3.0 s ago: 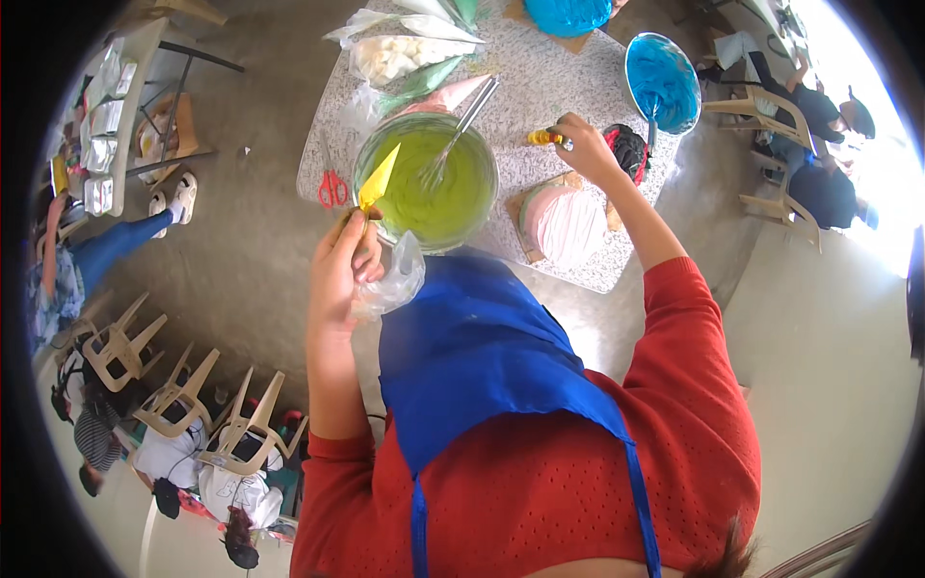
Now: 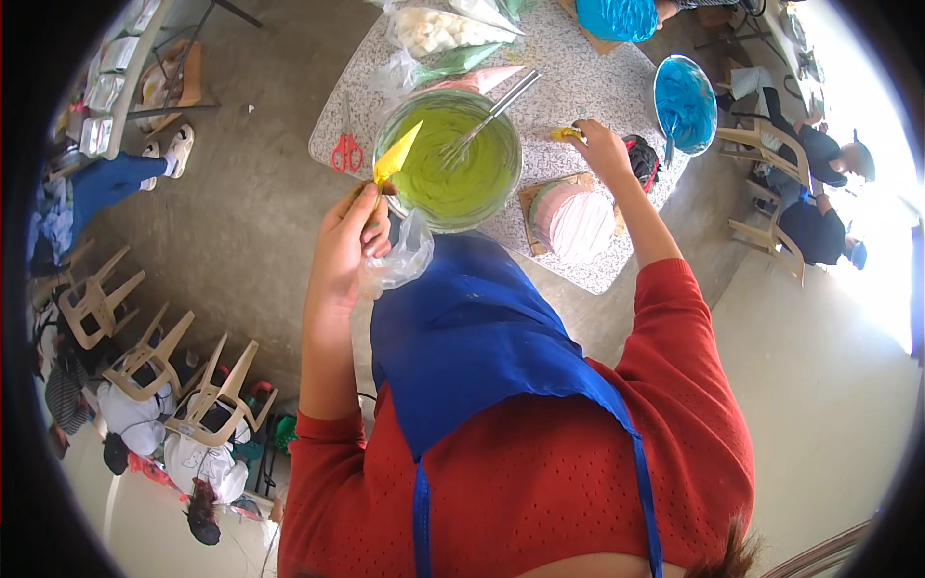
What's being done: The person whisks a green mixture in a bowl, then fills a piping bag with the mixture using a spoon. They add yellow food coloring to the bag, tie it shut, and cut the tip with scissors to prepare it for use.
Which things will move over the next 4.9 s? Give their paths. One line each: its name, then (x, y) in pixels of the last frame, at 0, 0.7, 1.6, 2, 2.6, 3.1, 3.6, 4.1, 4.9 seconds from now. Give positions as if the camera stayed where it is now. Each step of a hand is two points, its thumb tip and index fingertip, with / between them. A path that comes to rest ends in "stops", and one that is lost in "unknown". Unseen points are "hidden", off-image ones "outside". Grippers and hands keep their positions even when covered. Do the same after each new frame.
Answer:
piping bag with yellow icing: (387, 168) (424, 140) (636, 251) (702, 318) (754, 370) (787, 303) (817, 233) (834, 152) (818, 47)
small yellow food coloring bottle: (568, 134) (588, 136) (681, 358) (720, 399) (760, 422) (800, 359) (836, 279) (853, 186) (832, 77)
left hand: (372, 185)/(391, 192) (433, 160)/(435, 183) (633, 277)/(621, 280) (693, 344)/(680, 344) (749, 385)/(739, 379) (784, 320)/(774, 318) (816, 249)/(808, 247) (836, 171)/(830, 163) (819, 59)/(819, 58)
right hand: (570, 142)/(577, 129) (582, 149)/(584, 133) (660, 375)/(695, 342) (708, 399)/(722, 389) (752, 418)/(758, 414) (795, 361)/(801, 356) (832, 283)/(836, 279) (846, 187)/(849, 185) (825, 75)/(828, 79)

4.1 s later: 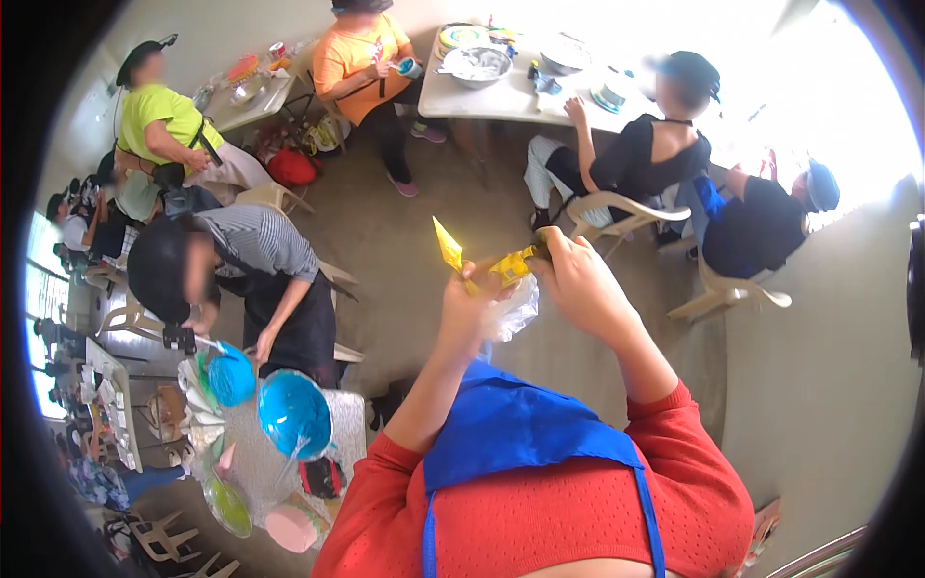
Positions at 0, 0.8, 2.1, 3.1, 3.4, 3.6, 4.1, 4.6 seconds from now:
piping bag with yellow icing: (452, 254) (427, 87) (446, 63) (425, 443) (484, 558) outside outside outside
small yellow food coloring bottle: (515, 264) (520, 65) (512, 59) hidden hidden hidden hidden hidden
left hand: (495, 273)/(474, 276) (442, 96)/(439, 96) (458, 67)/(463, 70) (445, 434)/(434, 416) (489, 543)/(474, 534) outside outside outside
right hand: (536, 266)/(546, 250) (523, 74)/(533, 71) (502, 85)/(506, 81) (470, 418)/(453, 417) (498, 531)/(494, 526) outside outside unknown

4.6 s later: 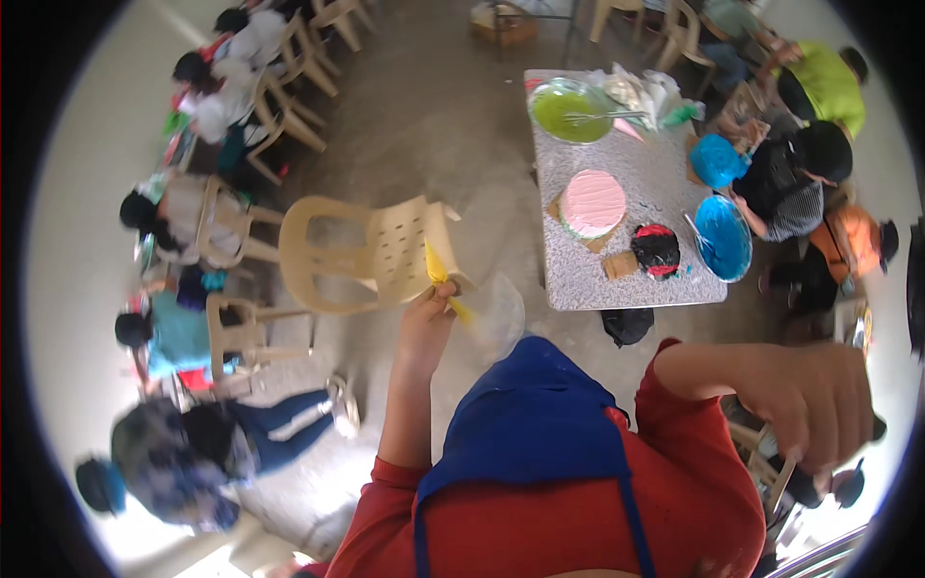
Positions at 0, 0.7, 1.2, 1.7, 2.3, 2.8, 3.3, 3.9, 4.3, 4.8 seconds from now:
piping bag with yellow icing: (438, 272) (532, 119) (621, 120) (576, 133) (522, 48) (512, 46) (535, 35) (529, 3) (535, 6) (539, 6)
red-handled scissors: hidden (542, 84) (542, 84) (542, 84) (542, 84) (542, 84) (542, 84) (541, 111) (542, 98) (537, 31)
left hand: (444, 292)/(455, 286) (526, 135)/(532, 138) (610, 116)/(604, 130) (565, 122)/(555, 134) (508, 46)/(501, 58) (500, 42)/(494, 56) (528, 22)/(534, 37) (533, 1)/(532, 13) (540, 5)/(539, 13) (544, 5)/(541, 13)
right hand: (859, 440)/(833, 443) (879, 373)/(837, 359) (692, 226)/(642, 218) (598, 153)/(600, 160) (539, 48)/(544, 50) (533, 47)/(538, 53) (564, 39)/(567, 45) (534, 112)/(543, 118) (530, 94)/(534, 102) (521, 23)/(525, 35)

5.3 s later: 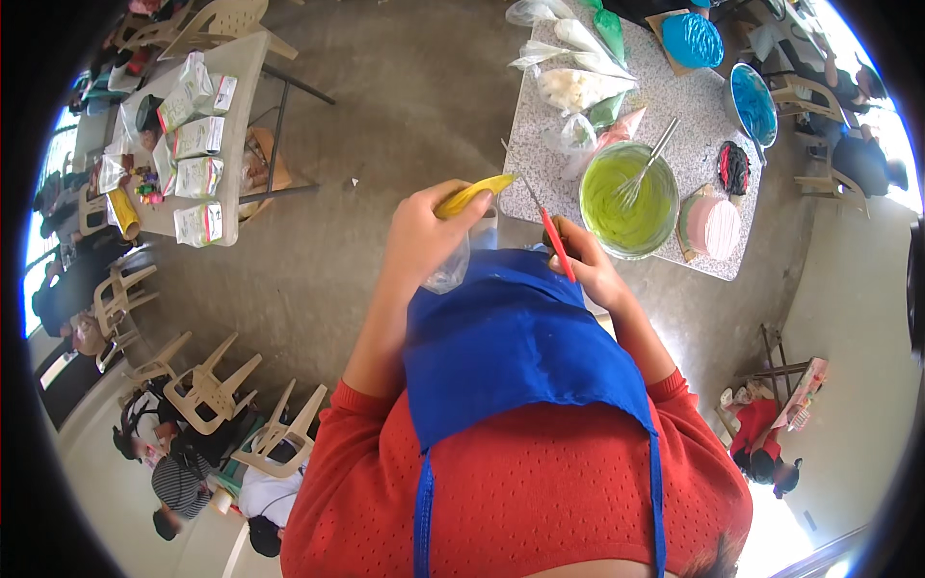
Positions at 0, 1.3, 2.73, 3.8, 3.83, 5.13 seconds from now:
piping bag with yellow icing: (465, 198) (470, 200) (468, 201) (606, 238) (616, 241) (736, 282)
red-handled scissors: (548, 223) (553, 226) (527, 191) (545, 187) stops
left hand: (487, 197)/(476, 198) (491, 199)/(483, 203) (486, 206)/(482, 209) (609, 210)/(598, 247) (623, 216)/(610, 252) (736, 276)/(736, 276)
right hand: (544, 261)/(558, 252) (548, 264)/(562, 255) (531, 201)/(536, 206) (648, 278)/(650, 259) (658, 286)/(660, 267) (769, 318)/(777, 286)

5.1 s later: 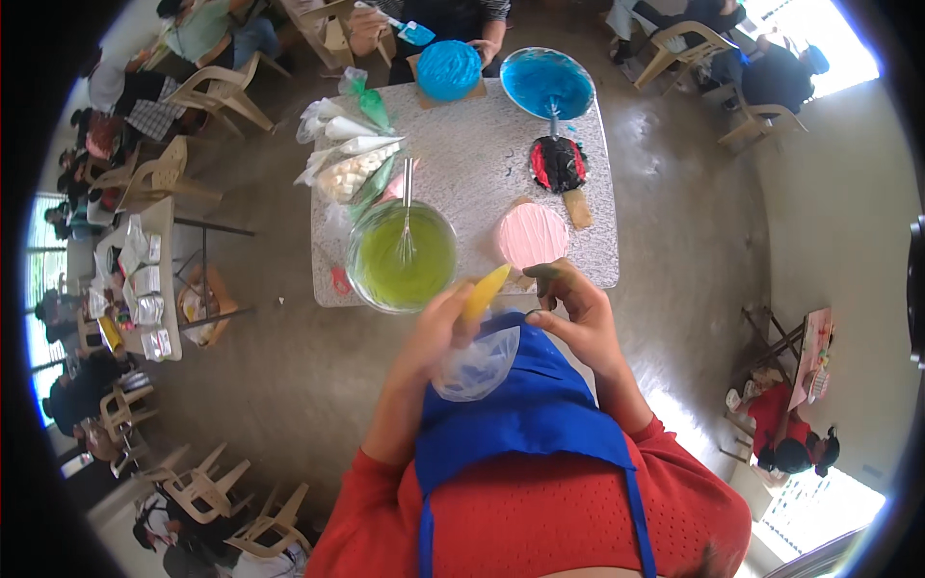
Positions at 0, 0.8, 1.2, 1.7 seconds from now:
left hand: (464, 289)/(489, 286) (455, 286)/(474, 277) (465, 278)/(484, 271) (473, 273)/(490, 265)
right hand: (525, 320)/(528, 273) (506, 289)/(505, 244) (507, 289)/(500, 255) (511, 276)/(503, 256)

